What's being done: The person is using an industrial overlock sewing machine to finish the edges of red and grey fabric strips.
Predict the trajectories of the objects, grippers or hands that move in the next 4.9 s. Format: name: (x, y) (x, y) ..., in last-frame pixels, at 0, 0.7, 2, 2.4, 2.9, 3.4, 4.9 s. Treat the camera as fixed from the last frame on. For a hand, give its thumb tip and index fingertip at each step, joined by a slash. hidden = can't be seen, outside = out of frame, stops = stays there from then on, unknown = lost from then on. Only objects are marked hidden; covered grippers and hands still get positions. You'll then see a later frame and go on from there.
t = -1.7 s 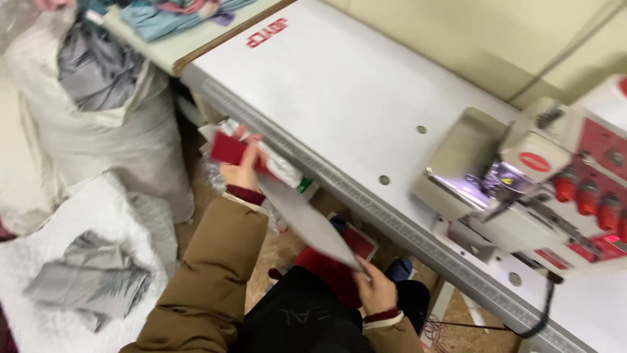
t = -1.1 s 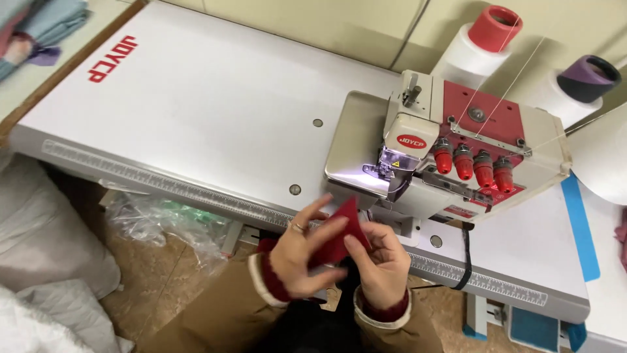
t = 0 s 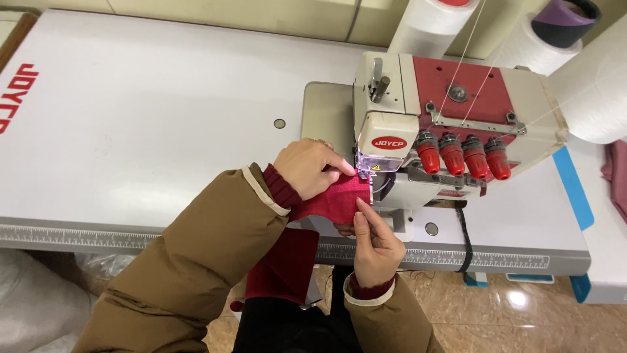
long red and grey fabric strip: (323, 208) (326, 202) (320, 205) (342, 258) (347, 251) (345, 222) (338, 179)
left hand: (336, 170)/(352, 172) (332, 170)/(352, 172) (300, 161)/(296, 169) (343, 220)/(357, 205) (353, 204)/(361, 192) (352, 220)/(359, 204) (353, 226)/(361, 207)
right hand: (361, 215)/(360, 201) (356, 212)/(359, 199) (297, 246)/(306, 218) (331, 289)/(324, 284) (342, 279)/(336, 270) (335, 288)/(327, 276) (338, 295)/(331, 287)

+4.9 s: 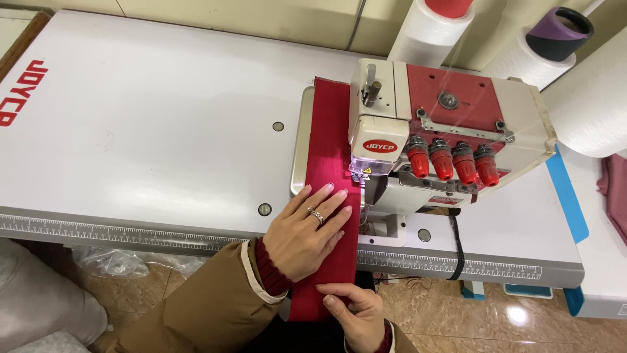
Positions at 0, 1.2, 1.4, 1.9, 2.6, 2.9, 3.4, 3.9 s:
long red and grey fabric strip: (330, 181) (329, 176) (329, 176) (329, 176) (338, 192) (333, 198) (328, 164) (328, 167)
left hand: (342, 228)/(350, 208) (340, 229)/(347, 209) (341, 229)/(348, 210) (341, 231)/(348, 210) (342, 195)/(347, 168) (346, 160)/(347, 131) (338, 217)/(346, 189) (338, 235)/(344, 209)
right hand: (326, 297)/(320, 288) (326, 297)/(320, 289) (328, 297)/(321, 289) (327, 297)/(320, 289) (330, 279)/(325, 272) (329, 286)/(324, 277) (324, 291)/(318, 282) (326, 291)/(319, 283)

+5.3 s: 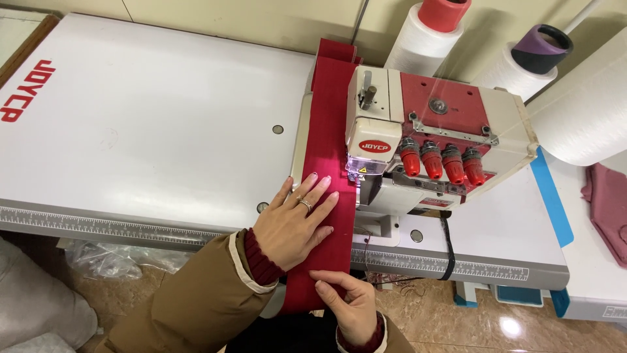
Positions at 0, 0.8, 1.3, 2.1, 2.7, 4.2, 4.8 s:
long red and grey fabric strip: (326, 162) (326, 163) (326, 165) (327, 163) (327, 161) (327, 149) (329, 101)
left hand: (331, 226)/(336, 195) (334, 231)/(339, 199) (335, 233)/(340, 200) (334, 232)/(340, 200) (335, 233)/(339, 201) (339, 228)/(343, 191) (337, 156)/(341, 124)
right hand: (319, 283)/(313, 275) (319, 285)/(313, 276) (319, 284)/(313, 276) (321, 283)/(314, 274) (324, 279)/(316, 267) (332, 263)/(324, 252) (330, 210)/(334, 191)

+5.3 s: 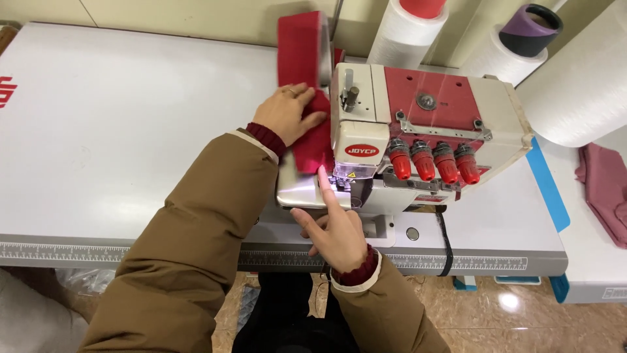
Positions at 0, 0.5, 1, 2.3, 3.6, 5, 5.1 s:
long red and grey fabric strip: (302, 78) (207, 120) (204, 123) (206, 117) (259, 172) (309, 162) (309, 160)
left hand: (324, 114)/(313, 91) (268, 183)/(286, 163) (317, 213)/(334, 202) (269, 208)/(273, 179) (331, 207)/(334, 189) (329, 218)/(331, 187) (329, 217)/(332, 187)
right hand: (294, 211)/(324, 168) (313, 213)/(307, 198) (330, 240)/(333, 224) (302, 219)/(321, 182) (324, 253)/(335, 227) (313, 285)/(306, 275) (314, 284)/(306, 274)

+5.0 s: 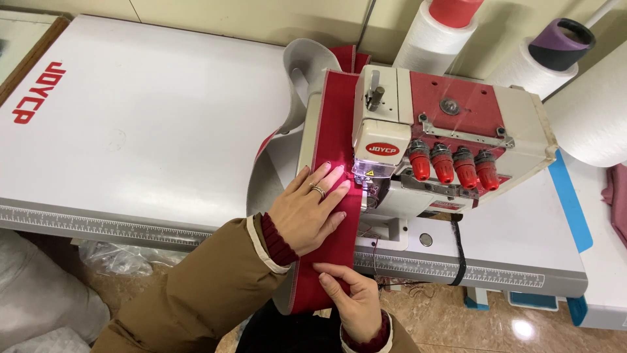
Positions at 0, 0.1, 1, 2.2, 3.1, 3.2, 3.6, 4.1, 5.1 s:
long red and grey fabric strip: (328, 157) (329, 155) (332, 149) stops

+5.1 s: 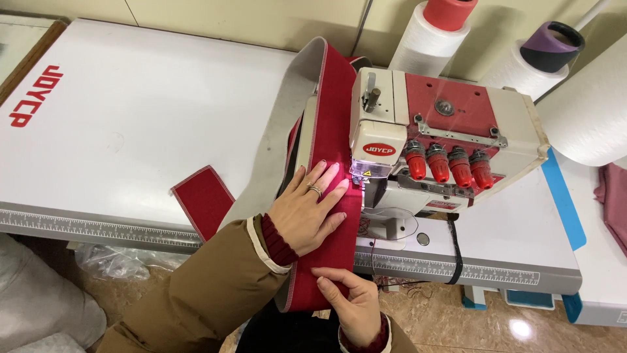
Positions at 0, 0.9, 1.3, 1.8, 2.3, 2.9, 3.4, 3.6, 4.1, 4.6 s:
long red and grey fabric strip: (328, 147) (328, 146) (329, 146) (329, 146) (320, 171) (318, 180) (322, 187) (323, 186) (326, 184) (332, 187)
left hand: (344, 214)/(347, 182) (344, 214)/(347, 181) (344, 214)/(347, 182) (344, 214)/(347, 182) (282, 213)/(280, 194) (300, 222)/(303, 194) (312, 273)/(318, 247) (311, 276)/(318, 249) (317, 252)/(318, 222) (334, 202)/(331, 164)
right hand: (321, 280)/(315, 273) (325, 279)/(319, 271) (325, 279)/(319, 271) (326, 278)/(320, 269) (319, 277)/(315, 268) (299, 317)/(294, 310) (318, 305)/(313, 296) (317, 307)/(311, 297) (329, 301)/(324, 291) (324, 301)/(318, 291)

